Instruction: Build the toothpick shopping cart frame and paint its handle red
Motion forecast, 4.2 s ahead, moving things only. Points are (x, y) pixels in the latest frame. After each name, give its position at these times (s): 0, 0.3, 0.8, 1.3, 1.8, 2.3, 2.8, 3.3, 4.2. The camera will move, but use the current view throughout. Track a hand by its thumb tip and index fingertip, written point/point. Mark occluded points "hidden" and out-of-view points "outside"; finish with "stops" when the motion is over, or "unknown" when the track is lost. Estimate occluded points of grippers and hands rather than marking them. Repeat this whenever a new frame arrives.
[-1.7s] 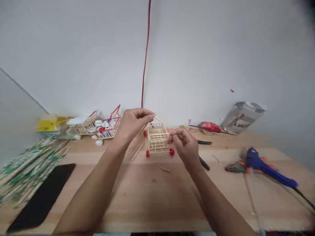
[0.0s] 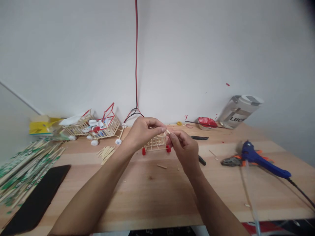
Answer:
left hand: (166, 129)/(166, 131) (165, 130)/(166, 133) (164, 132)/(167, 130) (166, 130)/(169, 131) (166, 130)/(168, 125) (172, 135)/(174, 134) (174, 135)/(173, 138) (173, 132)/(174, 134) (168, 133)/(175, 132)

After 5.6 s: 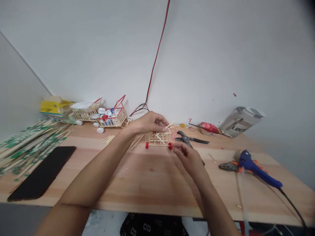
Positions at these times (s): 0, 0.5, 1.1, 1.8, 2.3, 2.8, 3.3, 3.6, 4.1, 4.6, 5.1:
angled wooden stick handle piece: (163, 130) (163, 131) (167, 132) (171, 137) (173, 139) (173, 136) (172, 136) (173, 135) (180, 143) (181, 145) (180, 147)
short wooden stick: hidden (172, 148) (168, 144) (181, 143) (182, 145) (182, 141) (183, 141) (183, 142) (186, 142) (187, 142) (184, 144)
left hand: (167, 132)/(169, 128) (167, 133)/(171, 129) (167, 134)/(171, 133) (167, 138)/(179, 139) (169, 141)/(179, 142) (173, 139)/(177, 142) (171, 139)/(174, 141) (170, 139)/(173, 140) (186, 147)/(183, 147) (190, 148)/(182, 149) (187, 149)/(182, 152)
right hand: (174, 148)/(172, 148) (171, 140)/(171, 145) (168, 143)/(167, 145) (180, 138)/(178, 136) (181, 139)/(178, 138) (182, 140)/(179, 136) (184, 140)/(184, 138) (185, 140)/(187, 138) (190, 138)/(188, 138) (189, 138)/(188, 138) (204, 148)/(201, 139)

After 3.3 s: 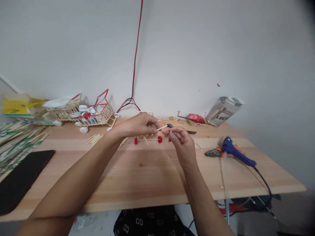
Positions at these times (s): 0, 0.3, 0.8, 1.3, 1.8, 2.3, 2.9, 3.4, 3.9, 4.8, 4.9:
angled wooden stick handle piece: (157, 130) (158, 129) (164, 136) (165, 138) (164, 140) (160, 145) (160, 145) (166, 144) (167, 145) (166, 149) (166, 150)
short wooden stick: (169, 134) (169, 135) (172, 134) (172, 135) (170, 137) (167, 142) (166, 144) (174, 144) (175, 144) (167, 152) (167, 152)
blue hot glue gun: (233, 151) (233, 151) (233, 151) (233, 151) (233, 151) (233, 150) (232, 149) (273, 142) (225, 146) (215, 148) (215, 147)
left hand: (156, 133)/(160, 135) (156, 133)/(160, 134) (172, 140)/(169, 140) (176, 140)/(169, 142) (173, 141)/(169, 145) (171, 148)/(168, 152) (170, 148)/(170, 151) (172, 147)/(171, 151) (172, 147)/(171, 152) (162, 152)/(159, 154) (167, 151)/(161, 151)
right hand: (170, 133)/(170, 131) (171, 133)/(173, 130) (176, 131)/(175, 131) (175, 130)/(174, 130) (188, 139)/(186, 131) (236, 157)/(237, 153) (236, 156)/(241, 152) (263, 147)/(253, 146) (222, 154)/(211, 153) (211, 156)/(208, 154) (213, 154)/(209, 150)

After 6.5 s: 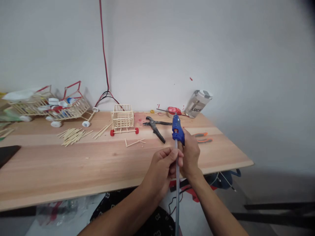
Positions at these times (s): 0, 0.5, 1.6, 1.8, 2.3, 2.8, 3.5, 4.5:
short wooden stick: (143, 142) (143, 142) (143, 142) (143, 142) (139, 137) (135, 131) (136, 128) (135, 128)
blue hot glue gun: (178, 130) (180, 133) (172, 124) (165, 119) (163, 121) (167, 121) (164, 126) (162, 125)
left hand: (181, 151)/(183, 157) (185, 150)/(190, 158) (134, 142)/(133, 144) (128, 142)/(128, 144) (142, 143)/(142, 144) (138, 132)/(139, 132) (138, 130)/(137, 130) (137, 131)/(137, 130)
right hand: (180, 138)/(180, 129) (180, 142)/(180, 131) (167, 131)/(168, 134) (160, 126)/(159, 126) (158, 126)/(157, 125) (161, 126)/(159, 126) (160, 133)/(162, 140) (158, 132)/(163, 138)

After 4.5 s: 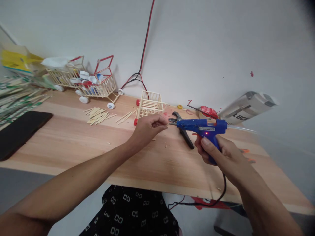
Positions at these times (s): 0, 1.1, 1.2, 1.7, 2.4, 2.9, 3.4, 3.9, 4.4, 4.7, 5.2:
short wooden stick: (166, 123) (167, 124) (167, 124) (168, 125) (169, 125) (170, 125) (169, 126) (171, 128) (171, 125) (172, 127) (173, 129)
blue hot glue gun: (205, 129) (207, 130) (207, 130) (208, 130) (208, 130) (209, 130) (209, 131) (214, 131) (253, 144) (246, 150) (248, 155)
left hand: (167, 127)/(167, 126) (167, 127)/(168, 127) (167, 127)/(168, 126) (167, 128)/(168, 127) (168, 127)/(170, 128) (168, 126)/(170, 127) (168, 127)/(170, 128) (171, 129)/(173, 130) (170, 126)/(172, 126) (172, 128)/(172, 129) (174, 130)/(173, 129)
right hand: (200, 139)/(198, 145) (202, 140)/(202, 148) (202, 140)/(201, 147) (202, 140)/(202, 147) (202, 141)/(202, 146) (203, 142)/(205, 150) (202, 142)/(203, 150) (206, 138)/(207, 131) (251, 153)/(252, 146) (245, 158)/(246, 152) (271, 151)/(267, 146)

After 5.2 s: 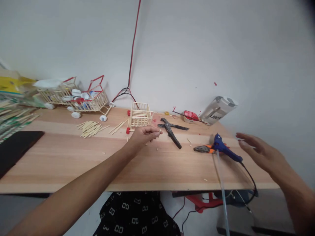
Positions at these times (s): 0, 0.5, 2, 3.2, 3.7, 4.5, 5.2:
angled wooden stick handle piece: (143, 145) (143, 145) (133, 134) (146, 129) (147, 129) stops
short wooden stick: (160, 132) (155, 127) (164, 127) (158, 128) stops
left hand: (161, 134)/(161, 133) (156, 127)/(156, 127) (141, 128)/(141, 127) (155, 126)/(152, 124) (155, 126)/(153, 125) stops
right hand: (237, 141)/(235, 138) (156, 128)/(155, 126) (164, 128)/(164, 131) (160, 132)/(160, 134) stops

